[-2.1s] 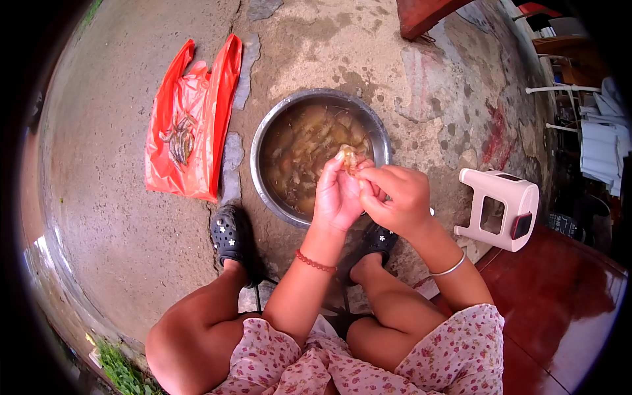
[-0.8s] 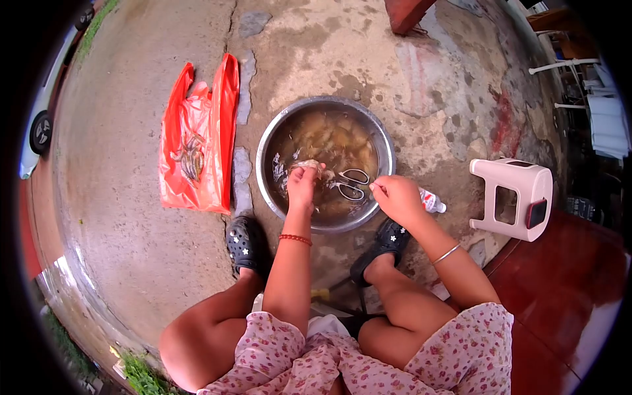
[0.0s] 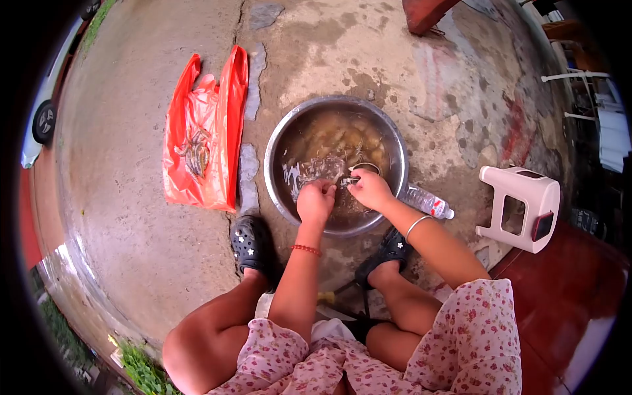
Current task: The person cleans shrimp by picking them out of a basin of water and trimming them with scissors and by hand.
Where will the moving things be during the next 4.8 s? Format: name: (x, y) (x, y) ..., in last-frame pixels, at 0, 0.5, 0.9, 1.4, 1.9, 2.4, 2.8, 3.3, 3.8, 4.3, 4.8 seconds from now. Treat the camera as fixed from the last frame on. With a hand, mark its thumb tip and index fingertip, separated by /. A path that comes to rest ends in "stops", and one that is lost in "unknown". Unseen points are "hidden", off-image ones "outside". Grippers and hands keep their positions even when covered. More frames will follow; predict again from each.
black and white scissors: (355, 176) (355, 176) (352, 180) (357, 193) (382, 167) (368, 193) (365, 199) stops
pale raw shrimp: (336, 181) (340, 182) (333, 175) (325, 166) (348, 167) (337, 159) stops
left hand: (334, 188)/(326, 184) (333, 177)/(334, 177) (327, 201)/(326, 196) (321, 167)/(318, 158) (342, 166)/(343, 155) (337, 160)/(342, 156) (336, 164)/(339, 164) stops
right hand: (350, 186)/(352, 176) (349, 180)/(350, 181) (358, 182)/(357, 175) (366, 215)/(372, 185) (376, 198)/(381, 184) (369, 220)/(382, 197) (373, 223)/(383, 198) (377, 221)/(383, 199) (380, 222)/(383, 202) (379, 220)/(385, 212) (377, 222)/(381, 204)

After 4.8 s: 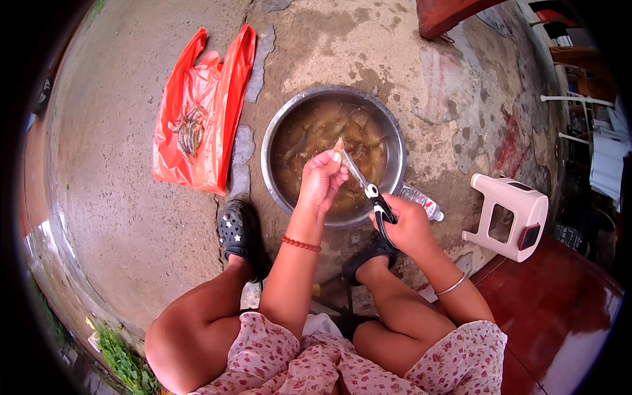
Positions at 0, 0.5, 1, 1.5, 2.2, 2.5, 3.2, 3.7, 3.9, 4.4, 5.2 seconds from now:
black and white scissors: (372, 193) (377, 188) (378, 189) (381, 186) (381, 190) (383, 189) (387, 186) (383, 157) (391, 150) (402, 155) (403, 157)
pale raw shrimp: (340, 148) (346, 151) (347, 152) (349, 152) (199, 94) (174, 131) (172, 144) stops
grey raw shrimp: hidden hidden hidden hidden hidden hidden hidden (342, 181) (361, 173) (376, 187) (372, 176)
left hand: (338, 155)/(342, 153) (339, 149)/(345, 142) (342, 152)/(348, 144) (344, 154)/(349, 150) (205, 91)/(205, 92) (176, 125)/(165, 124) (326, 166)/(324, 163) (346, 177)/(343, 174) (360, 175)/(362, 173) (373, 196)/(367, 182) (373, 176)/(378, 172)
right hand: (375, 216)/(381, 198) (373, 213)/(379, 193) (381, 211)/(386, 193) (375, 210)/(382, 190) (386, 209)/(391, 201) (388, 208)/(393, 199) (392, 206)/(398, 201) (383, 184)/(386, 168) (387, 179)/(397, 155) (392, 183)/(399, 165) (384, 182)/(391, 167)

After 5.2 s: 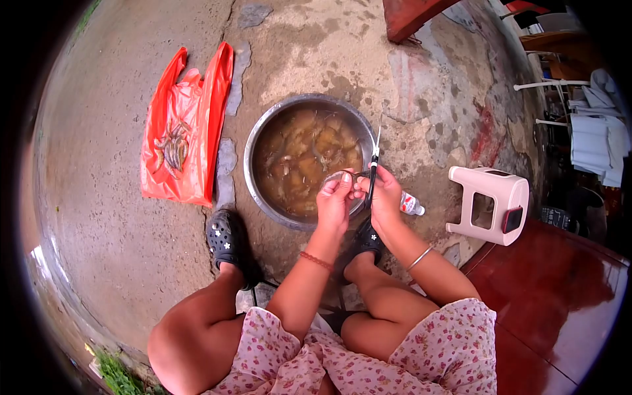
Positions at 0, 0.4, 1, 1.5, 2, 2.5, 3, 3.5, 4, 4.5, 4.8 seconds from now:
black and white scissors: (375, 154) (369, 178) (343, 188) (343, 187) (340, 190) (333, 200) (332, 198) (332, 198) (345, 187) (345, 193) (346, 194)
grey raw shrimp: (348, 175) (310, 161) (312, 161) (314, 166) (313, 169) (321, 186) (321, 184) (320, 183) (309, 164) stops
left hand: (348, 174)/(353, 170) (310, 158)/(315, 156) (315, 161)/(315, 164) (316, 165)/(316, 168) (315, 167)/(317, 171) (314, 180)/(318, 181) (312, 178)/(315, 180) (312, 178)/(315, 180) (303, 161)/(309, 160) stops
right hand: (359, 179)/(365, 165) (358, 195)/(361, 185) (341, 215)/(349, 189) (341, 211)/(351, 189) (339, 212)/(350, 195) (330, 216)/(343, 216) (328, 213)/(339, 214) (331, 215)/(341, 218) (345, 210)/(353, 194) (354, 213)/(356, 194) (358, 213)/(358, 193)

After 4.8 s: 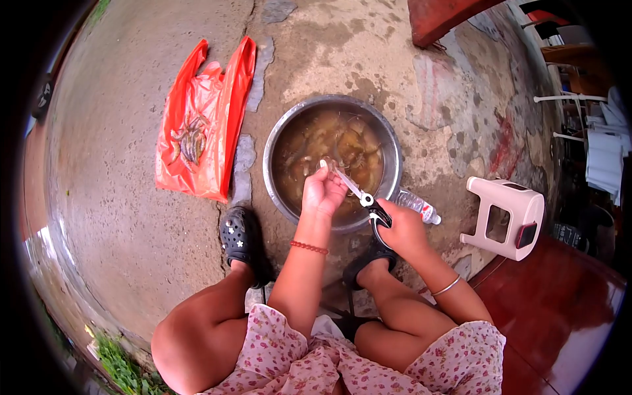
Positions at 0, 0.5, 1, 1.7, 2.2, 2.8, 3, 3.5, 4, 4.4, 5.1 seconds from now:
grey raw shrimp: (331, 164) (333, 165) (331, 164) (330, 164) (338, 162) (340, 159) (342, 158) stops
left hand: (323, 162)/(330, 161) (324, 162)/(335, 161) (324, 161)/(330, 160) (326, 163)/(329, 158) (331, 159)/(335, 152) (339, 159)/(342, 153) (341, 160)/(343, 155) (340, 160)/(344, 159) (339, 159)/(345, 157) (340, 160)/(343, 159) (345, 158)/(343, 165)
right hand: (378, 221)/(378, 200) (377, 221)/(378, 202) (376, 214)/(378, 198) (368, 210)/(367, 195) (350, 173)/(353, 168) (352, 170)/(356, 164) (351, 170)/(356, 165) (352, 174)/(358, 169) (352, 174)/(358, 169) (356, 169)/(360, 161) (355, 171)/(366, 169)

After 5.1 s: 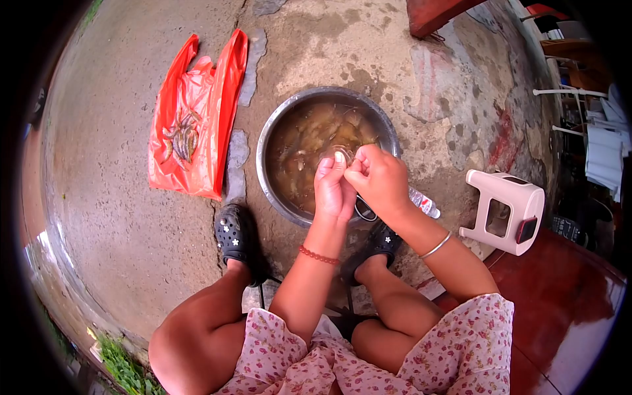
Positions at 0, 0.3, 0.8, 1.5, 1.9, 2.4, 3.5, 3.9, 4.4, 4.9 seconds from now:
black and white scissors: (363, 205) (363, 205) (363, 205) (363, 205) (363, 205) (363, 205) (363, 205) (363, 205) (363, 205) (358, 182)
grey raw shrimp: (343, 153) (341, 153) (343, 154) (347, 160) (344, 159) (342, 158) (331, 157) (301, 160) hidden hidden
left hand: (340, 153)/(338, 160) (336, 153)/(336, 156) (341, 154)/(343, 158) (341, 163)/(347, 150) (336, 159)/(344, 148) (334, 159)/(341, 147) (323, 157)/(327, 153) (309, 166)/(302, 168) (316, 179)/(313, 176) (319, 182)/(311, 181)
right hand: (352, 167)/(363, 164) (354, 168)/(362, 163) (355, 165)/(359, 160) (356, 166)/(357, 165) (359, 171)/(360, 164) (361, 173)/(362, 167) (367, 170)/(368, 165) (374, 161)/(374, 160) (371, 171)/(370, 172) (357, 211)/(359, 193)

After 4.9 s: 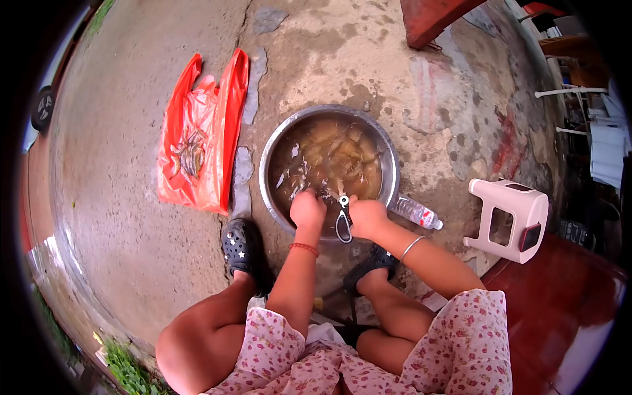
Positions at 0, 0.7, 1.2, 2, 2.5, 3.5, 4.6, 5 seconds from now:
black and white scissors: (344, 202) (376, 221) (417, 187) (394, 203) (371, 239) (368, 234) (362, 232) (364, 231)
grey raw shrimp: hidden (324, 183) (367, 195) (359, 193) (334, 169) (329, 173) (331, 172) (334, 172)
left hand: (320, 197)/(313, 196) (335, 192)/(330, 194) (370, 202)/(369, 193) (353, 184)/(360, 186) (333, 171)/(338, 169) (328, 174)/(333, 173) (332, 174)/(338, 172) (336, 177)/(341, 175)
right hand: (357, 225)/(360, 207) (374, 228)/(386, 208) (383, 193)/(394, 171) (374, 203)/(380, 188) (367, 229)/(381, 214) (366, 233)/(372, 219) (363, 232)/(372, 215) (366, 225)/(381, 216)

